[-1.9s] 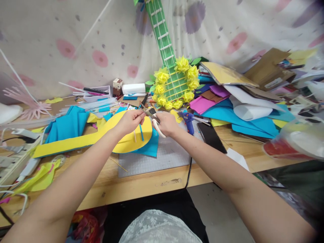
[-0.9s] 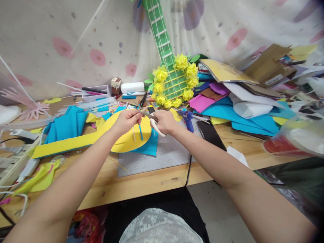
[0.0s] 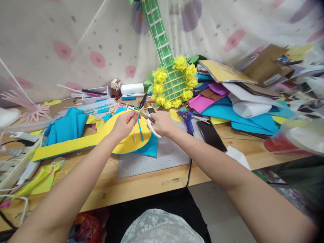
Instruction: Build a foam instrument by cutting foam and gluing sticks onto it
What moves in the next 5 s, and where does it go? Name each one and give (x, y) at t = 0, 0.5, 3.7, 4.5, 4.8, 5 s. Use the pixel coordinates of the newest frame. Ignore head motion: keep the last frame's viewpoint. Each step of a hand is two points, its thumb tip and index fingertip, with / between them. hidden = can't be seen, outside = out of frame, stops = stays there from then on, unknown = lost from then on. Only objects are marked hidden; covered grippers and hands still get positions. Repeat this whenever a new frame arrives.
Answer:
white-handled scissors: (148, 119) (149, 118) (168, 118) (170, 117) (172, 115) (166, 116)
left hand: (138, 115)/(138, 121) (140, 113)/(140, 119) (150, 116)/(140, 118) (163, 109)/(153, 111) (158, 108)/(151, 111) (148, 110)/(149, 112)
right hand: (147, 122)/(151, 120) (148, 121)/(150, 119) (161, 116)/(164, 123) (163, 114)/(164, 127) (166, 109)/(165, 121) unknown

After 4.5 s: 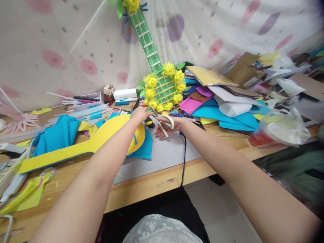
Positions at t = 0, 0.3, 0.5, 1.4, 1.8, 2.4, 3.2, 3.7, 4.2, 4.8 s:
white-handled scissors: (162, 120) (163, 118) (158, 119) (135, 124) (138, 124) (137, 121) (136, 121) (136, 120) (158, 119) (159, 121)
pinkish-tan stick: hidden hidden hidden (120, 119) (121, 118) (122, 118) (121, 116) (122, 115) (98, 133) (116, 137)
left hand: (155, 113)/(146, 115) (151, 112)/(144, 115) (140, 114)/(142, 116) (124, 121)/(126, 126) (124, 119)/(126, 123) (129, 117)/(131, 119) (125, 117)/(128, 117) (126, 115)/(128, 117) (108, 107)/(109, 110) (117, 120)/(113, 120)

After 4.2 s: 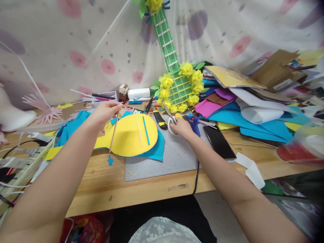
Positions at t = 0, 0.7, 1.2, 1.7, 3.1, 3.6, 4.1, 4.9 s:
pinkish-tan stick: (114, 130) (129, 135) (134, 134) (130, 135) (132, 136) (133, 136) (133, 140) (133, 140)
left hand: (125, 106)/(125, 108) (131, 118)/(127, 118) (134, 122)/(128, 125) (131, 125)/(127, 127) (133, 124)/(128, 126) (133, 122)/(128, 124) (145, 123)/(142, 124) (144, 124)/(139, 124)

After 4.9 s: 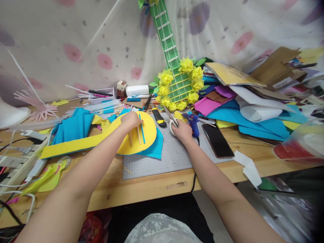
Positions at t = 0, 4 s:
left hand: (142, 122)/(138, 121) (134, 124)/(126, 121)

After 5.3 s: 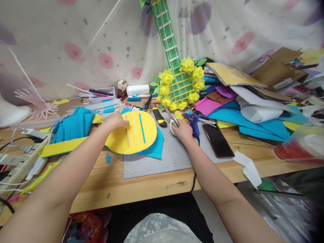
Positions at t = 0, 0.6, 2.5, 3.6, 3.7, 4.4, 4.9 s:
tan stick: hidden hidden (96, 113) (150, 130) (157, 133) (171, 142) (171, 142)
left hand: (130, 123)/(123, 122) (105, 115)/(101, 116) (87, 109)/(87, 109) (146, 114)/(145, 117) (152, 117)/(151, 119) (133, 106)/(129, 105) (127, 106)/(125, 106)

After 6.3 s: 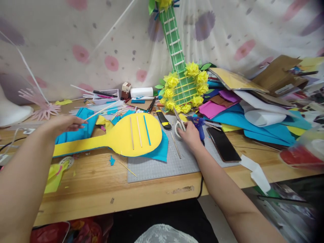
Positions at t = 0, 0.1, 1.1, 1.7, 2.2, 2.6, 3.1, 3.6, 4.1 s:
white-handled scissors: (180, 122) (177, 126) (174, 128) stops
long pale pink stick: (97, 113) (99, 108) (117, 128) (123, 134) (120, 134) stops
left hand: (86, 123)/(87, 122) (85, 124)/(88, 124) (119, 144)/(117, 146) (117, 131)/(113, 134) unknown
right hand: (178, 129)/(183, 125) (178, 129)/(184, 125) (119, 128)/(121, 131) unknown

